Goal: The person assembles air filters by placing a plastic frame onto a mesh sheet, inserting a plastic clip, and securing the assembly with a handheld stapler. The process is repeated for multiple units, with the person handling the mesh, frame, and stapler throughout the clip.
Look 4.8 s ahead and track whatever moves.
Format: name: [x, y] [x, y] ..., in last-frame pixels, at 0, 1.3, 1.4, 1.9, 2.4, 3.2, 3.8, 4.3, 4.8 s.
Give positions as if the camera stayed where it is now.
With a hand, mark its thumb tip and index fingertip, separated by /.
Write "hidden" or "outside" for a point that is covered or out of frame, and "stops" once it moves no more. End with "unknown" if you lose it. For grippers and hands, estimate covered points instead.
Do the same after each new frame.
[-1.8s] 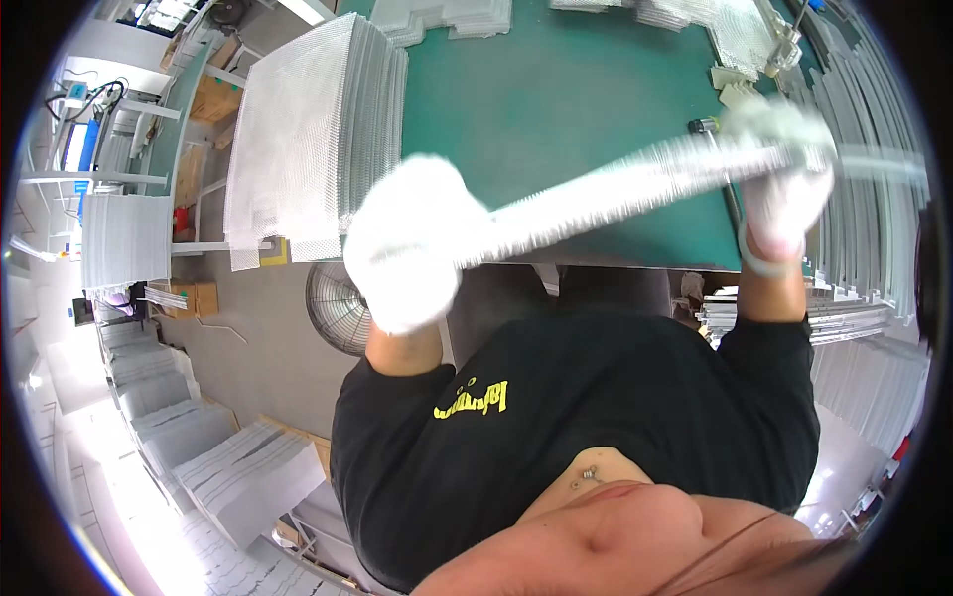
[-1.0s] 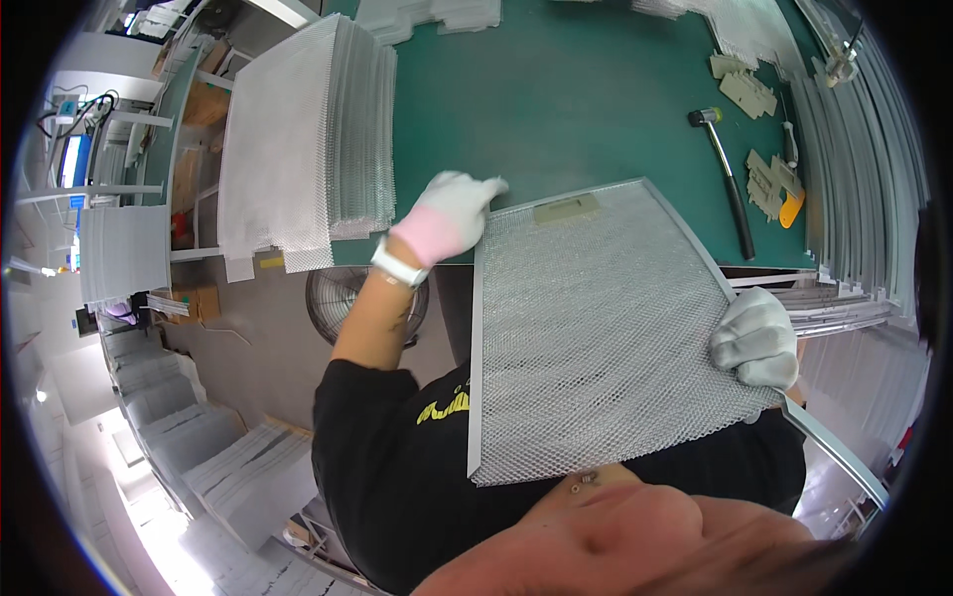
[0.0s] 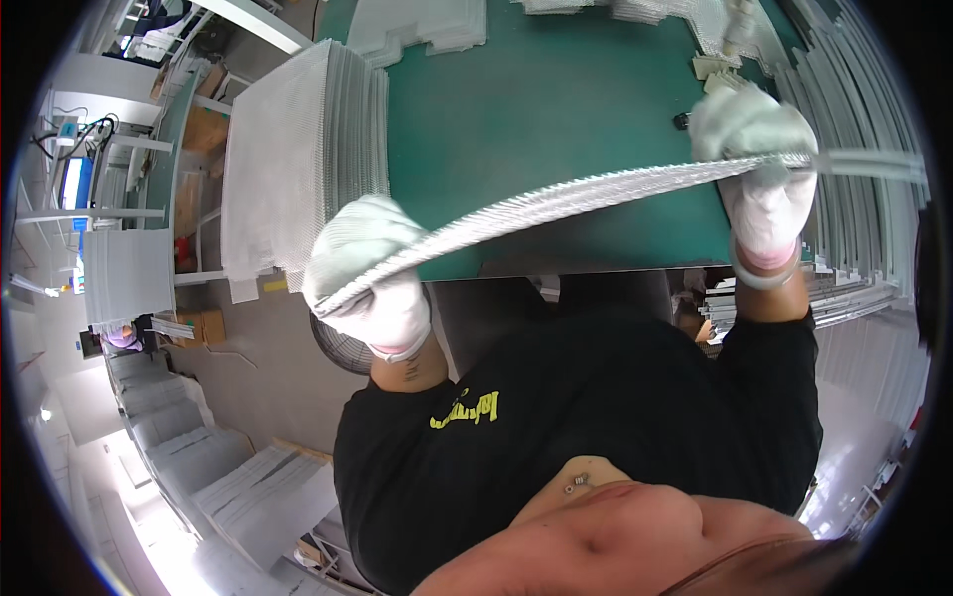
aluminium-framed mesh filter: [573, 198] [601, 313] [596, 299] [551, 118] [552, 127] [525, 178] [503, 179] [492, 166] [486, 174]
left hand: [441, 285]/[417, 247] [511, 276]/[512, 238] [506, 320]/[514, 281] [420, 142]/[408, 155] [413, 154]/[412, 157] [420, 171]/[391, 151] [421, 129]/[303, 122] [382, 130]/[334, 107] [387, 139]/[334, 125]
right hand: [771, 148]/[733, 117] [759, 330]/[757, 300] [754, 297]/[758, 248] [590, 169]/[690, 118] [707, 63]/outside [650, 111]/[547, 83] [588, 98]/[471, 78] [586, 81]/[465, 60] [575, 87]/[463, 75]

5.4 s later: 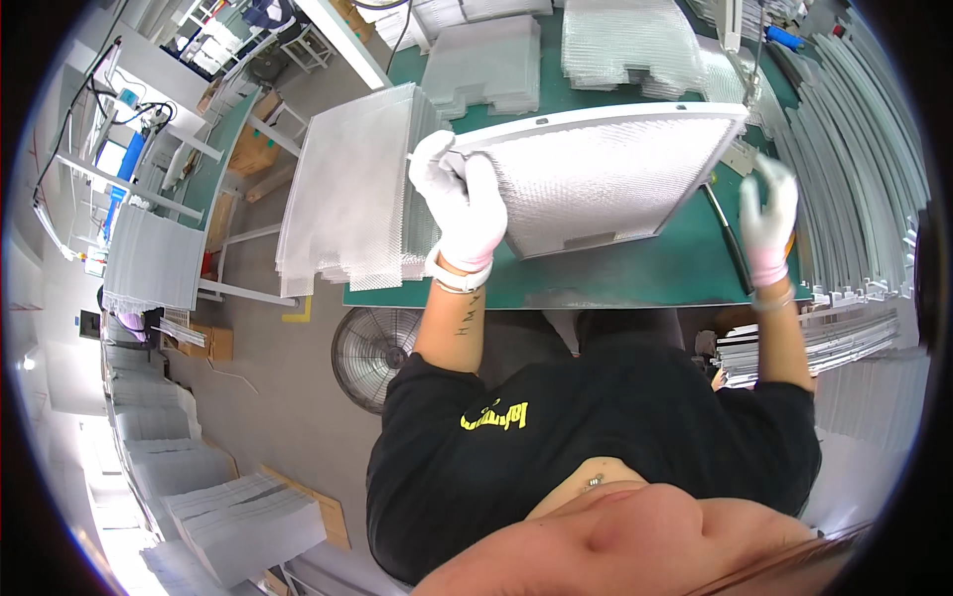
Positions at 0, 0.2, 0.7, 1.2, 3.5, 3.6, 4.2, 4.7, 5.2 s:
aluminium-framed mesh filter: [593, 176] [615, 145] [547, 159] [543, 158] [545, 152] [535, 151] [505, 151] [521, 156] [536, 162]
black-handled mallet with yellow tip: [727, 232] [717, 217] [785, 237] [738, 232] [716, 215] stops
auto-feed electric screwdriver: [740, 37] [740, 37] [740, 37] [740, 37] hidden [635, 57] [581, 52] [582, 94] [667, 62]
left hand: [476, 158]/[441, 132] [556, 104]/[556, 49] [663, 148]/[665, 134] [671, 164]/[664, 143] [689, 155]/[683, 151] [683, 156]/[679, 152] [688, 171]/[683, 170] [691, 168]/[683, 161] [670, 196]/[657, 191]
right hand: [747, 185]/[755, 159] [725, 240]/[729, 215] [764, 250]/[767, 231] [725, 235]/[752, 206] unknown

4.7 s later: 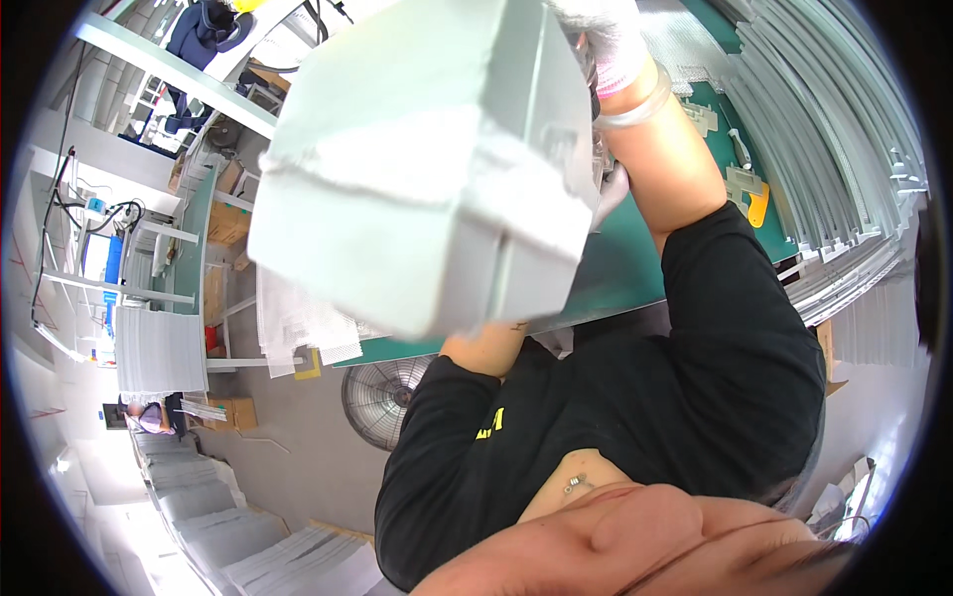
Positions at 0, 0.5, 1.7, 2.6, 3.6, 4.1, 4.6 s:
aluminium-framed mesh filter: [429, 212] [444, 209] [613, 316] [639, 329] [647, 328] [555, 280] [548, 290]
auto-feed electric screwdriver: [439, 156] [532, 67] [587, 125] [555, 203] [620, 178] hidden hidden
left hand: [617, 165]/[604, 161] [600, 203]/[582, 205] [576, 310]/[561, 295] [597, 333]/[593, 307] [612, 333]/[603, 316] [516, 178]/[501, 164] [471, 346]/[461, 331]

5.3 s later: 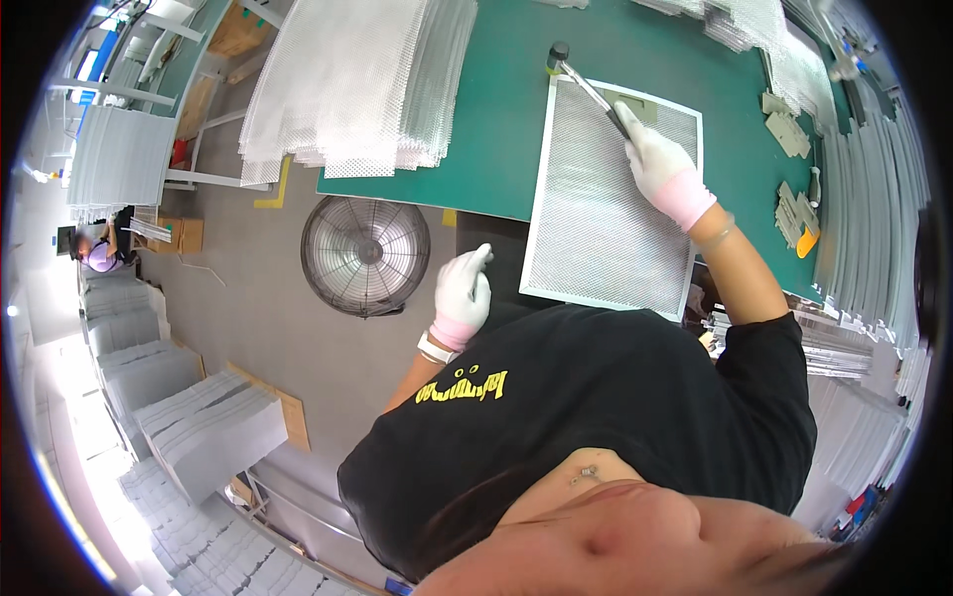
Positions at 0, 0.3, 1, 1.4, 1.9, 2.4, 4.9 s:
aluminium-framed mesh filter: [614, 197] [616, 202] [637, 126] [667, 127] [651, 123] [603, 94] hidden
black-handled mallet with yellow tip: [608, 112] [610, 106] [808, 224] [826, 275] [753, 230] hidden [754, 212]
left hand: [487, 278]/[493, 249] [529, 254]/[555, 244] [746, 100]/[746, 78] [767, 126]/[764, 107] [750, 137]/[751, 118] [778, 164]/[766, 139] [351, 134]/[345, 91]
right hand: [634, 147]/[622, 106] [644, 144]/[632, 105] [784, 240]/[787, 224] [818, 275]/[808, 249] [746, 253]/[719, 257] unknown

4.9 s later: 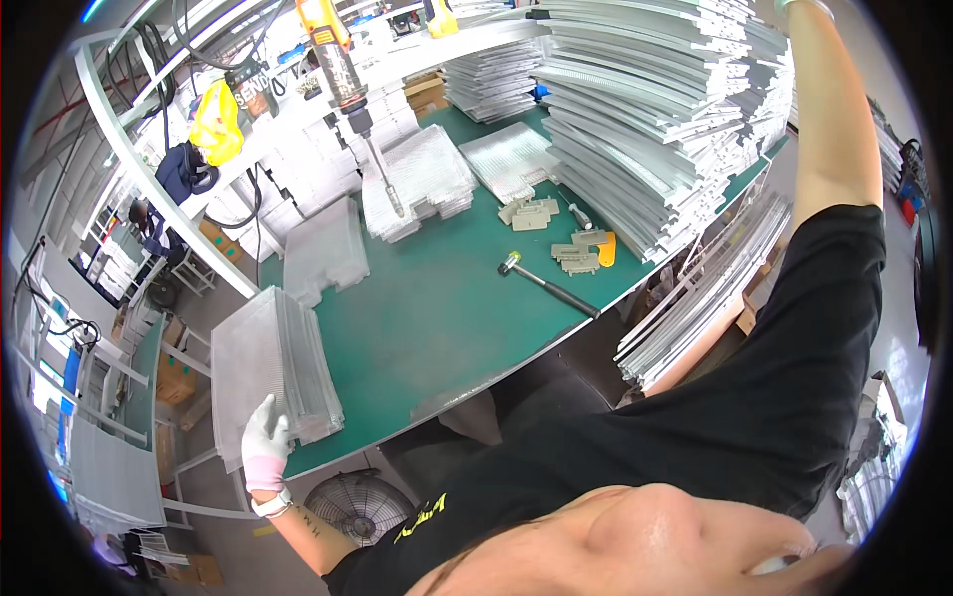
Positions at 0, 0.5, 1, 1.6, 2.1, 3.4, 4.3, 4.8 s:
notched metal mesh sheet: [247, 370] [241, 331] [422, 341] [432, 344] [428, 344] [419, 337] [431, 340] [426, 339]
notched metal mesh sheet: [322, 244] [322, 244] [322, 244] [335, 236] [292, 211] [392, 310] [426, 336] [425, 336]
left hand: [281, 421]/[266, 398] [298, 387]/[276, 352] [489, 340]/[480, 321] [342, 241]/[326, 249] [245, 222]/[263, 230] [397, 378]/[363, 363] [421, 389]/[384, 376] [421, 390]/[383, 378]

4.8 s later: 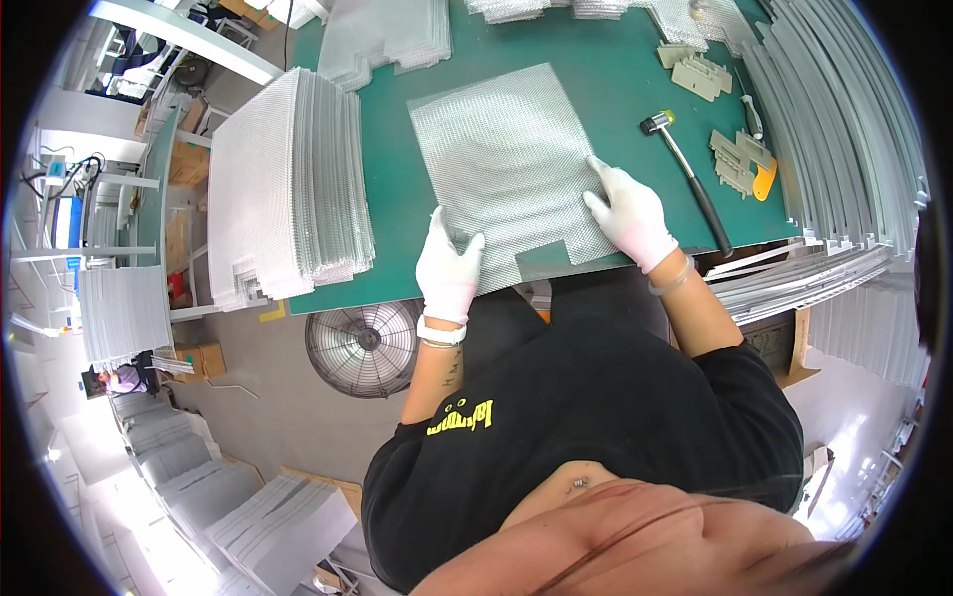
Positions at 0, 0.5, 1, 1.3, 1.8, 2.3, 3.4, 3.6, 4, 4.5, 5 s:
notched metal mesh sheet: outside outside outside outside outside outside outside outside outside [494, 163] [498, 162]
left hand: [482, 237]/[435, 206] [474, 212]/[451, 176] outside outside outside outside [475, 1]/outside outside [467, 11]/outside [476, 239]/[428, 214] [482, 232]/[437, 204]
right hand: [590, 194]/[593, 160] outside outside outside outside outside outside outside outside [605, 213]/[601, 180] [596, 206]/[595, 175]

